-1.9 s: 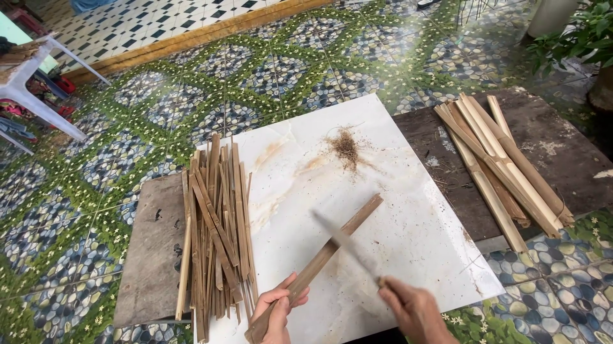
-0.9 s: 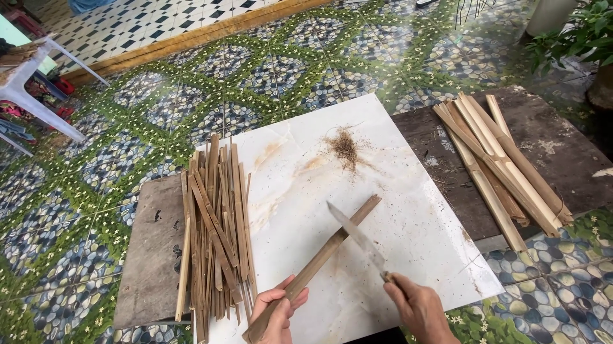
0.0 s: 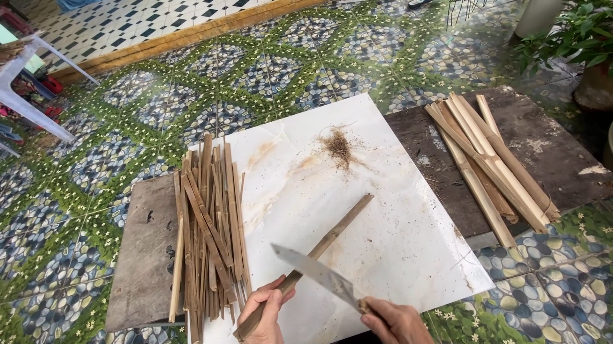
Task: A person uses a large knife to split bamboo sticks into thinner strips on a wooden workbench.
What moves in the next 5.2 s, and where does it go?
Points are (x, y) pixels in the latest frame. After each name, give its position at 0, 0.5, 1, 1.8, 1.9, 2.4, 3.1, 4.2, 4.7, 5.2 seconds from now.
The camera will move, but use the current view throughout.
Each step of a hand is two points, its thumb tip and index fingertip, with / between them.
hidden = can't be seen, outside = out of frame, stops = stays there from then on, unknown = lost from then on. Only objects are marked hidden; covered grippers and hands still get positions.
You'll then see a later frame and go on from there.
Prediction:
large steel knife: (324, 275) (355, 240) (344, 256) (329, 268) (344, 250) (336, 254) (348, 247) (308, 306) (314, 246) (313, 299)
brown bamboo strip: (305, 266) (306, 265) (306, 265) (304, 265) (305, 265) (306, 265) (308, 268) hidden hidden (341, 258)
left hand: (278, 293)/(281, 294) (278, 292)/(282, 292) (277, 292)/(280, 293) (274, 291)/(277, 293) (275, 293)/(277, 294) (282, 294)/(283, 296) (286, 299)/(290, 302) (246, 280)/(254, 263) unknown
right hand: (368, 312)/(362, 305) (380, 292)/(379, 281) (375, 302)/(372, 292) (368, 311)/(365, 293) (375, 297)/(371, 287) (368, 303)/(367, 291) (376, 294)/(372, 286) (375, 313)/(377, 306) (374, 265)/(375, 269) (360, 329)/(348, 306)

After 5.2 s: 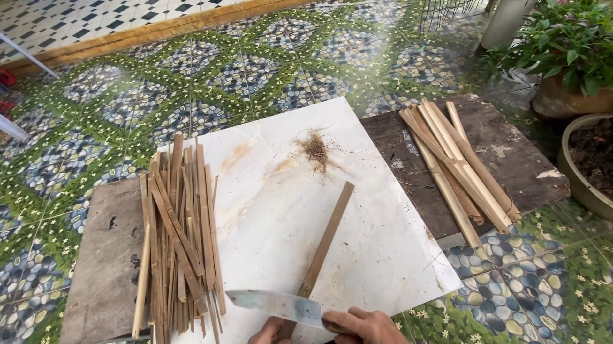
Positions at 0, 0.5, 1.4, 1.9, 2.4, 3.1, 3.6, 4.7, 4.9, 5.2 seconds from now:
large steel knife: (287, 307) (296, 298) (321, 257) (303, 284) (324, 258) (322, 257) (335, 245) (343, 234) (330, 249) (328, 249)
brown bamboo strip: (317, 262) (317, 256) (325, 240) (324, 241) (324, 240) (323, 239) (319, 239) (325, 235) stops
left hand: (293, 339)/(288, 315) (292, 332)/(297, 307) (291, 294)/(295, 292) (291, 297)/(295, 288) (293, 296)/(294, 293) (292, 296)/(293, 290) (280, 289)/(284, 287) (283, 287)/(280, 293) (283, 287)/(279, 295) (284, 288)/(277, 299)
right hand: (335, 335)/(323, 312) (338, 331)/(330, 307) (353, 300)/(351, 278) (341, 322)/(336, 299) (357, 299)/(356, 275) (357, 296)/(354, 273) (366, 277)/(353, 286) (373, 261)/(362, 272) (368, 276)/(358, 286) (363, 277)/(359, 291)

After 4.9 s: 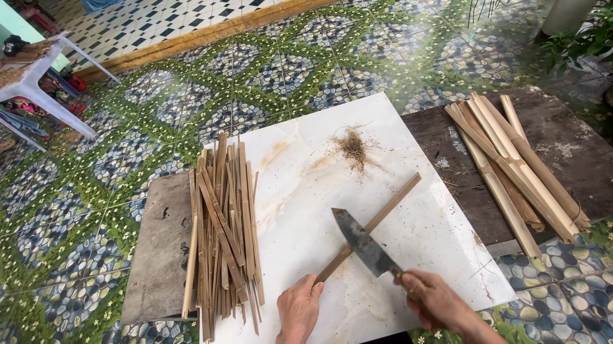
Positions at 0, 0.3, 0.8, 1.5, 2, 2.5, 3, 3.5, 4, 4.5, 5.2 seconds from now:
large steel knife: (369, 248) (366, 248) (380, 229) (356, 197) (339, 214) (315, 245) (327, 215) (321, 228) (324, 235) (330, 236) (322, 259)
brown bamboo strip: (363, 234) (362, 235) (332, 267) (339, 260) (329, 254) (323, 245) (327, 248) (329, 250) (329, 256) stops
left hand: (320, 283)/(315, 290) (321, 284)/(314, 294) (277, 298)/(278, 291) (335, 273)/(316, 235) (334, 263)/(332, 237) (325, 253)/(330, 267) (328, 255)/(337, 238) (333, 261)/(338, 243) (333, 268)/(338, 260) (336, 270)/(333, 246) (333, 276)/(333, 282)
right hand: (409, 278)/(397, 288) (403, 279)/(398, 293) (395, 278)/(396, 274) (337, 273)/(353, 270) (364, 263)/(376, 218) (348, 273)/(351, 232) (351, 247)/(359, 216) (348, 259)/(352, 229) (347, 267)/(356, 236) (353, 264)/(361, 237) (348, 287)/(353, 263)

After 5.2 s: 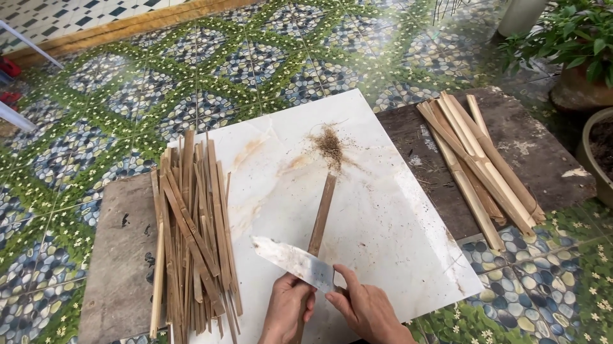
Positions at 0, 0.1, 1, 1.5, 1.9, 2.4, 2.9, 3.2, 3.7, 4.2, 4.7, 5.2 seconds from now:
large steel knife: (303, 266) (301, 259) (309, 262) (307, 274) (307, 248) (314, 265) (311, 274) (309, 264) (313, 275) (313, 276) (343, 235) (346, 243)
brown bamboo strip: (310, 262) (311, 262) (306, 262) (301, 262) (302, 263) (302, 262) (296, 263) (294, 262) (299, 262) (305, 261) (301, 260) (301, 248)
left hand: (314, 282)/(314, 289) (312, 284)/(317, 283) (308, 275)/(313, 286) (304, 274)/(311, 279) (305, 272)/(312, 263) (305, 271)/(301, 281) (294, 272)/(295, 247) (296, 272)/(301, 266) (301, 277)/(303, 276) (307, 283)/(309, 285) (305, 262)/(309, 262) (293, 242)/(323, 255)
right hand: (329, 294)/(334, 268) (327, 287)/(333, 261) (334, 291)/(340, 281) (333, 303)/(342, 298) (328, 278)/(334, 277) (339, 297)/(350, 300) (339, 302)/(350, 306) (334, 293)/(345, 294) (341, 303)/(353, 309) (341, 307)/(351, 306) (337, 283)/(335, 284) (339, 290)/(334, 290)

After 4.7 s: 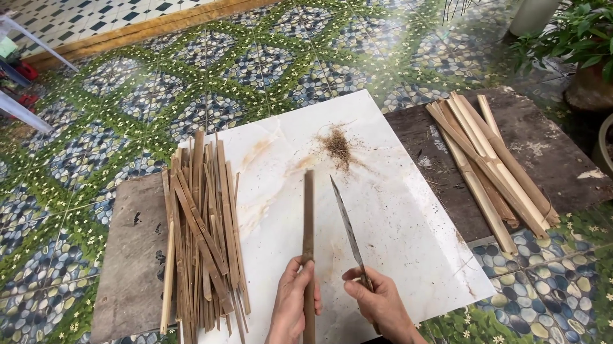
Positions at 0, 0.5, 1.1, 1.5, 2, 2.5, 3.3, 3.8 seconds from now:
large steel knife: (351, 234) (353, 242) (358, 245) (342, 254) (317, 278) (310, 262) (322, 258) (315, 265)
brown bamboo strip: (308, 259) (308, 247) (321, 250) (325, 245) (317, 245) (311, 247) (316, 252) (310, 250)
left hand: (312, 261)/(316, 261) (300, 241)/(330, 254) (322, 267)/(329, 253) (328, 272)/(331, 254) (308, 256)/(318, 240) (311, 265)/(320, 265) (315, 268)/(315, 264) (306, 271)/(313, 251)
right hand: (344, 282)/(342, 283) (346, 290)/(341, 289) (353, 292)/(344, 287) (355, 301)/(362, 281) (350, 313)/(343, 285) (338, 294)/(336, 269) (349, 294)/(347, 268) (344, 297)/(338, 273)

